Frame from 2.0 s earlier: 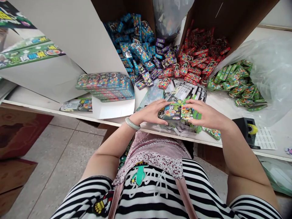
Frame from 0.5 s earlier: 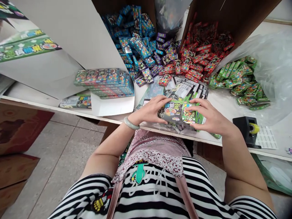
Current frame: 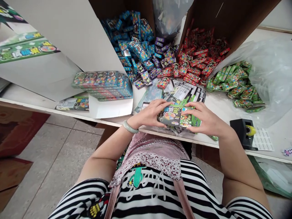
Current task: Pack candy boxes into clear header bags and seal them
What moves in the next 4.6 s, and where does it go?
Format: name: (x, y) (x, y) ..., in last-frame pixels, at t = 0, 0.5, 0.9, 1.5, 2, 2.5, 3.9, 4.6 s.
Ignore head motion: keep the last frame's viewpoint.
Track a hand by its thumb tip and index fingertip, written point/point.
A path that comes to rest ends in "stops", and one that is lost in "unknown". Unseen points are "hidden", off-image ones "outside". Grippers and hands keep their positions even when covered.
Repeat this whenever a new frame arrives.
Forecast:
clear header bag with printed card: (170, 116) (171, 110) (163, 109) (154, 106) (158, 101) (162, 102) (169, 111) (172, 113)
red candy box: (163, 83) (163, 83) (162, 82) (168, 83) (182, 95) (184, 102) (191, 109) (186, 114)
left hand: (167, 129)/(173, 103) (168, 124)/(169, 99) (163, 124)/(161, 98) (156, 121)/(152, 95) (160, 115)/(156, 91) (162, 117)/(161, 93) (166, 125)/(171, 102) (169, 126)/(173, 102)
right hand: (187, 125)/(181, 115) (179, 118)/(176, 110) (167, 82)/(170, 80) (176, 81)/(177, 80) (186, 105)/(184, 98) (186, 113)/(176, 97) (191, 118)/(182, 103) (184, 123)/(179, 105)

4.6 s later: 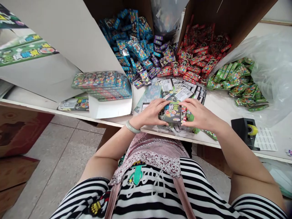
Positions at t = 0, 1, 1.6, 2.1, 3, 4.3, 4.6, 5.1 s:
clear header bag with printed card: (171, 113) (147, 106) (162, 103) (167, 107) (143, 104) (164, 109) stops
purple candy box: (145, 78) (144, 77) (187, 89) (179, 107) hidden hidden hidden hidden
blue candy box: hidden hidden hidden hidden (140, 51) (178, 107) (179, 107) (175, 102)
left hand: (168, 126)/(171, 102) (150, 124)/(144, 94) (163, 116)/(158, 91) (167, 121)/(164, 96) (146, 124)/(139, 92) (163, 122)/(160, 97) stops
right hand: (183, 123)/(177, 105) (143, 79)/(147, 75) (188, 97)/(194, 82) (178, 105)/(180, 95) (137, 54)/(143, 54) (178, 104)/(178, 95) (178, 103)/(178, 98) (171, 100)/(174, 95)

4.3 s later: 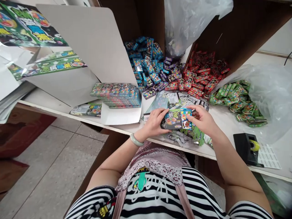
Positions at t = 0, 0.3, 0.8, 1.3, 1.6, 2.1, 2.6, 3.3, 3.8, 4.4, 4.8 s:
clear header bag with printed card: (172, 120) (172, 120) (172, 118) (169, 118) (168, 133) (166, 142) (166, 139) (168, 140) (167, 140) (168, 142) (169, 139)
blue candy box: (186, 119) (187, 119) (183, 114) (177, 114) (178, 118) (168, 128) (169, 125) (171, 128) (170, 129) (169, 127) (171, 125)
left hand: (171, 132)/(169, 109) (171, 132)/(170, 109) (171, 131)/(168, 108) (170, 128)/(161, 109) (167, 125)/(165, 121) (163, 139)/(162, 124) (162, 135)/(162, 120) (167, 128)/(167, 126) (167, 125)/(166, 128) (167, 131)/(168, 118) (168, 127)/(169, 124)
right hand: (187, 116)/(186, 108) (187, 115)/(186, 110) (180, 112)/(183, 107) (173, 124)/(174, 109) (179, 121)/(177, 116) (170, 132)/(168, 131) (176, 132)/(181, 127) (176, 130)/(178, 130) (174, 126)/(177, 130) (177, 130)/(176, 130) (177, 127)/(176, 127)

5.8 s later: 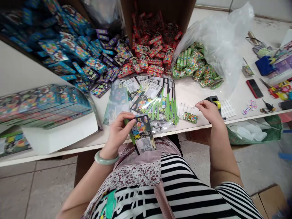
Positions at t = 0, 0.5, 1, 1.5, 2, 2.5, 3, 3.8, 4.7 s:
clear header bag with printed card: (142, 134) (134, 139) (134, 136) outside (6, 103) (30, 100) (7, 100) stops
clear header bag with printed card: (147, 97) (147, 97) (147, 97) (145, 101) (148, 99) (149, 99) (146, 98) (154, 99) (154, 107)
left hand: (135, 119)/(134, 118) (130, 121)/(132, 121) (138, 123)/(131, 115) outside outside outside (136, 110)/(129, 97) (153, 118)/(143, 99) (145, 106)/(140, 107)
right hand: (195, 105)/(195, 107) (133, 118)/(138, 119) (131, 119)/(135, 114) (142, 101)/(145, 98) (148, 104)/(149, 103) (151, 102)/(152, 101) (150, 97)/(154, 84) (154, 98)/(159, 85) (157, 96)/(158, 88)

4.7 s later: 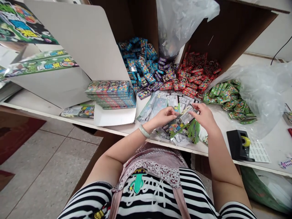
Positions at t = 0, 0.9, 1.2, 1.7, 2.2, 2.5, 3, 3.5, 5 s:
clear header bag with printed card: (180, 120) (175, 115) (174, 114) (170, 114) (172, 116) (167, 127) (169, 140) stops
left hand: (177, 117)/(172, 116) (170, 119)/(173, 111) (168, 119)/(171, 111) (164, 110)/(166, 106) (167, 124)/(165, 125) (161, 119)/(161, 110) (164, 133)/(167, 122) (165, 125)/(165, 119) (165, 128)/(164, 128)
right hand: (188, 112)/(190, 106) (179, 118)/(178, 119) (177, 115)/(174, 116) (176, 119)/(176, 109) (176, 119)/(179, 119) (171, 137)/(170, 132) (179, 130)/(179, 124) (178, 127)/(177, 124) (174, 132)/(173, 130)

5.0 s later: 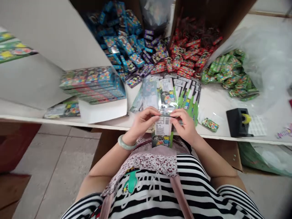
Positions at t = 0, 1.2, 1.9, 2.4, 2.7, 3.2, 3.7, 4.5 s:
clear header bag with printed card: (163, 130) (166, 128) (160, 129) (161, 129) (148, 121) (149, 118) (154, 114) (156, 106)
green candy box: hidden hidden hidden hidden (219, 77) (220, 81) (209, 106) (209, 106)
green candy box: hidden hidden hidden hidden hidden hidden (230, 85) (184, 102)
left hand: (159, 117)/(158, 117) (164, 113)/(159, 112) (161, 114)/(158, 114) (159, 117)/(161, 112) (135, 103)/(135, 100) (136, 101)/(134, 98) (141, 101)/(137, 97) (150, 117)/(145, 99)
right hand: (170, 119)/(168, 117) (194, 113)/(196, 116) (159, 110)/(165, 112) unknown

